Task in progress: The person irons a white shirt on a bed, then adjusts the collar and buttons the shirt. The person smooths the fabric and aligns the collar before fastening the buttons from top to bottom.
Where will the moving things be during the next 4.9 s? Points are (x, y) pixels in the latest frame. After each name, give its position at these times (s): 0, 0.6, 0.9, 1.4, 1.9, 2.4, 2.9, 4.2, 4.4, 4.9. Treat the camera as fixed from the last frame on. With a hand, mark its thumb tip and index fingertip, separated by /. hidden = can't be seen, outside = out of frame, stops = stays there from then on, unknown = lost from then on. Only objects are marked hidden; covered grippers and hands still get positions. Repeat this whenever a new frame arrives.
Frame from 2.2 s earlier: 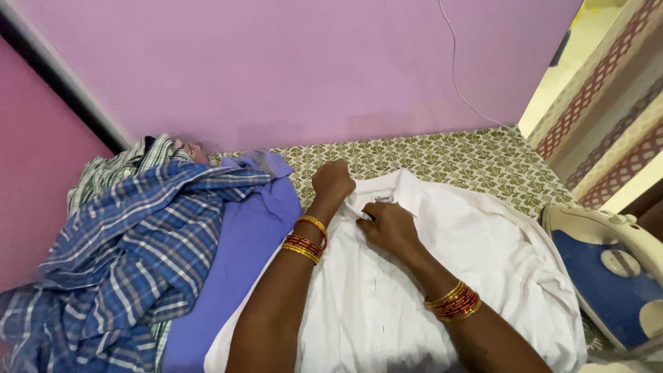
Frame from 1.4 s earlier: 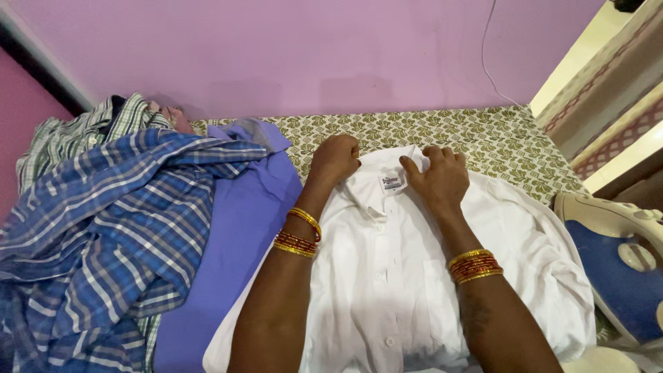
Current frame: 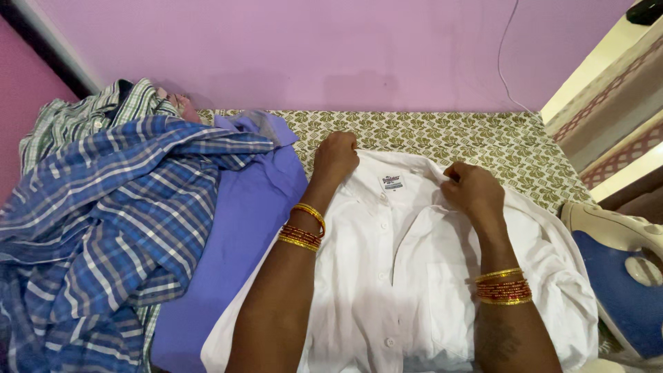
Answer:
left hand: (350, 153)/(353, 151) (358, 159)/(366, 155) (392, 162)/(402, 140) (413, 166)/(415, 155) (414, 164)/(416, 159) (406, 170)/(405, 160) (409, 166)/(410, 159) (406, 167)/(409, 166) (410, 165)/(412, 162) (386, 155)/(390, 155)
right hand: (445, 181)/(451, 175) (444, 165)/(446, 159) (444, 164)/(444, 158) (448, 165)/(449, 157) (436, 173)/(438, 156) (436, 169)/(439, 161) (438, 167)/(438, 159) (433, 172)/(434, 166) (419, 175)/(425, 161) (427, 173)/(437, 170)

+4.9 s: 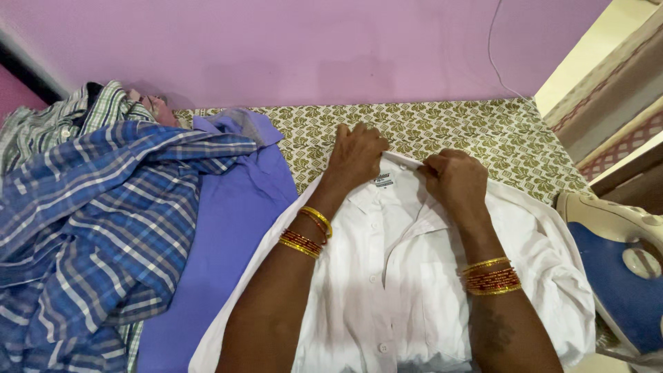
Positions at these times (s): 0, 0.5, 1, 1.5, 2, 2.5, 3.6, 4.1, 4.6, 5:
white button-up shirt: (394, 271) (396, 275) (399, 278) (403, 278) (402, 278) (400, 276) (397, 272) (399, 276) (399, 284) (405, 291)
left hand: (375, 153)/(380, 153) (352, 156)/(356, 153) (353, 172)/(337, 158) (369, 166)/(371, 165) (368, 162)/(371, 165) (368, 183)/(361, 174) (378, 178)/(378, 168) (412, 360)/(405, 340) outside outside
right hand: (418, 170)/(428, 166) (431, 164)/(438, 163) (433, 168)/(441, 170) (440, 170)/(453, 168) (443, 184)/(453, 169) (418, 180)/(417, 170) (400, 186)/(397, 167) (392, 188)/(391, 174) (397, 194)/(395, 179) (405, 191)/(403, 180)

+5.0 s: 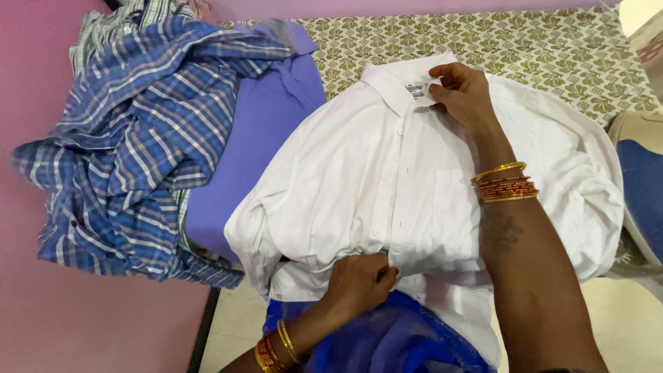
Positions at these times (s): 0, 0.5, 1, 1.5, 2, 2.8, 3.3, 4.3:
white button-up shirt: (412, 186) (410, 180) (411, 184) (411, 182) (413, 182) (411, 189) (411, 180) (424, 198)
left hand: (396, 270)/(383, 275) (406, 303)/(393, 303) (404, 292)/(395, 290) (409, 303)/(394, 299) (417, 310)/(402, 304) (406, 313)/(391, 304) (391, 331)/(383, 312) (260, 217)/(260, 193)
right hand: (429, 90)/(428, 78) (424, 89)/(425, 73) (419, 93)/(420, 78) (417, 91)/(416, 80) (417, 91)/(417, 76) (411, 89)/(410, 84) (405, 92)/(405, 90) (392, 156)/(386, 144)

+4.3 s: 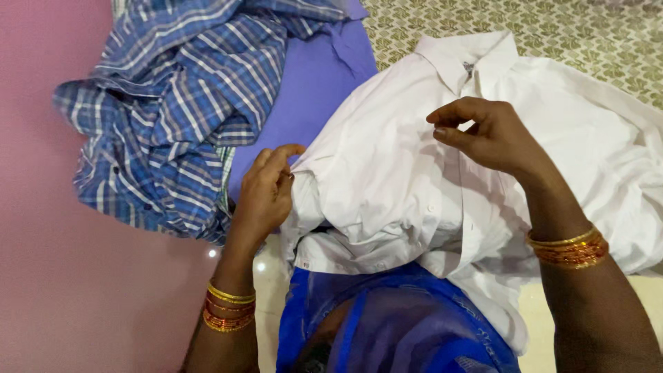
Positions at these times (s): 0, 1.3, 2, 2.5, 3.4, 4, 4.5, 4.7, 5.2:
white button-up shirt: (466, 176) (453, 164) (458, 162) (431, 164) (448, 180) (460, 170) (459, 176) (474, 166) (437, 189)
left hand: (293, 178)/(296, 153) (283, 138)/(277, 95) (279, 49)/(267, 38) (268, 79)/(259, 67) (401, 247)/(396, 236) (349, 269)/(351, 241) (370, 277)/(344, 276) (384, 239)/(381, 240) (411, 53)/(389, 48)
right hand: (437, 131)/(432, 117) (398, 78)/(382, 62) (414, 49)/(410, 39) (388, 65)/(386, 46) (401, 266)/(416, 257) (409, 240)/(397, 237) (412, 288)/(408, 275) (466, 268)/(474, 251) (489, 138)/(497, 121)

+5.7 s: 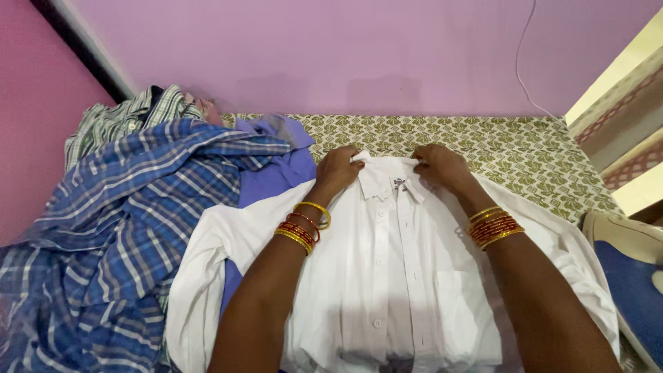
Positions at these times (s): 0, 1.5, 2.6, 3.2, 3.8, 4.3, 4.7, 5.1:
white button-up shirt: (399, 271) (397, 243) (410, 273) (403, 260) (403, 268) (403, 262) (406, 266) (413, 268)
left hand: (364, 165)/(358, 156) (323, 197)/(306, 157) (293, 352)/(281, 360) outside outside (269, 301)/(246, 287) (204, 229)/(199, 224) (299, 219)/(297, 199)
right hand: (415, 171)/(419, 162) (434, 171)/(454, 137) outside/(377, 335) outside/(392, 372) outside outside outside outside

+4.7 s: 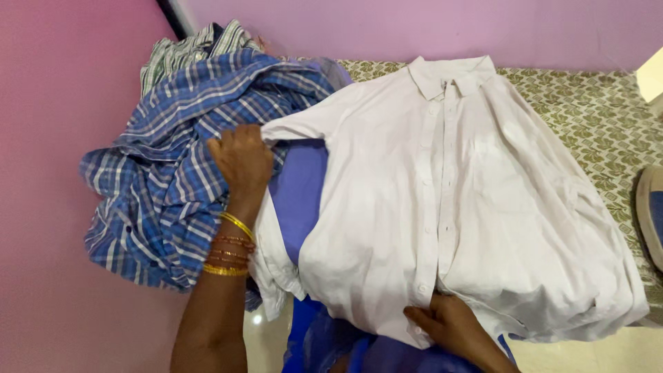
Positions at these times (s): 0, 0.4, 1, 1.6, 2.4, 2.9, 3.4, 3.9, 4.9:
white button-up shirt: (445, 202) (453, 205) (451, 206) (439, 203) (435, 190) (436, 184) (437, 183) (436, 185) (446, 195)
left hand: (264, 142)/(260, 136) (348, 145)/(349, 126) (349, 142)/(352, 117) (385, 117)/(392, 114) (431, 66)/(447, 57) (440, 48)/(448, 44) (444, 36)/(450, 32) (440, 47)/(448, 39) (426, 158)/(425, 139)
right hand: (409, 313)/(418, 321) (409, 318)/(410, 323) (435, 319)/(444, 319) (437, 111)/(450, 115) (448, 94)/(452, 99) (457, 86)/(461, 89) (468, 79)/(474, 76) (469, 85)/(465, 78) (472, 101)/(477, 91)

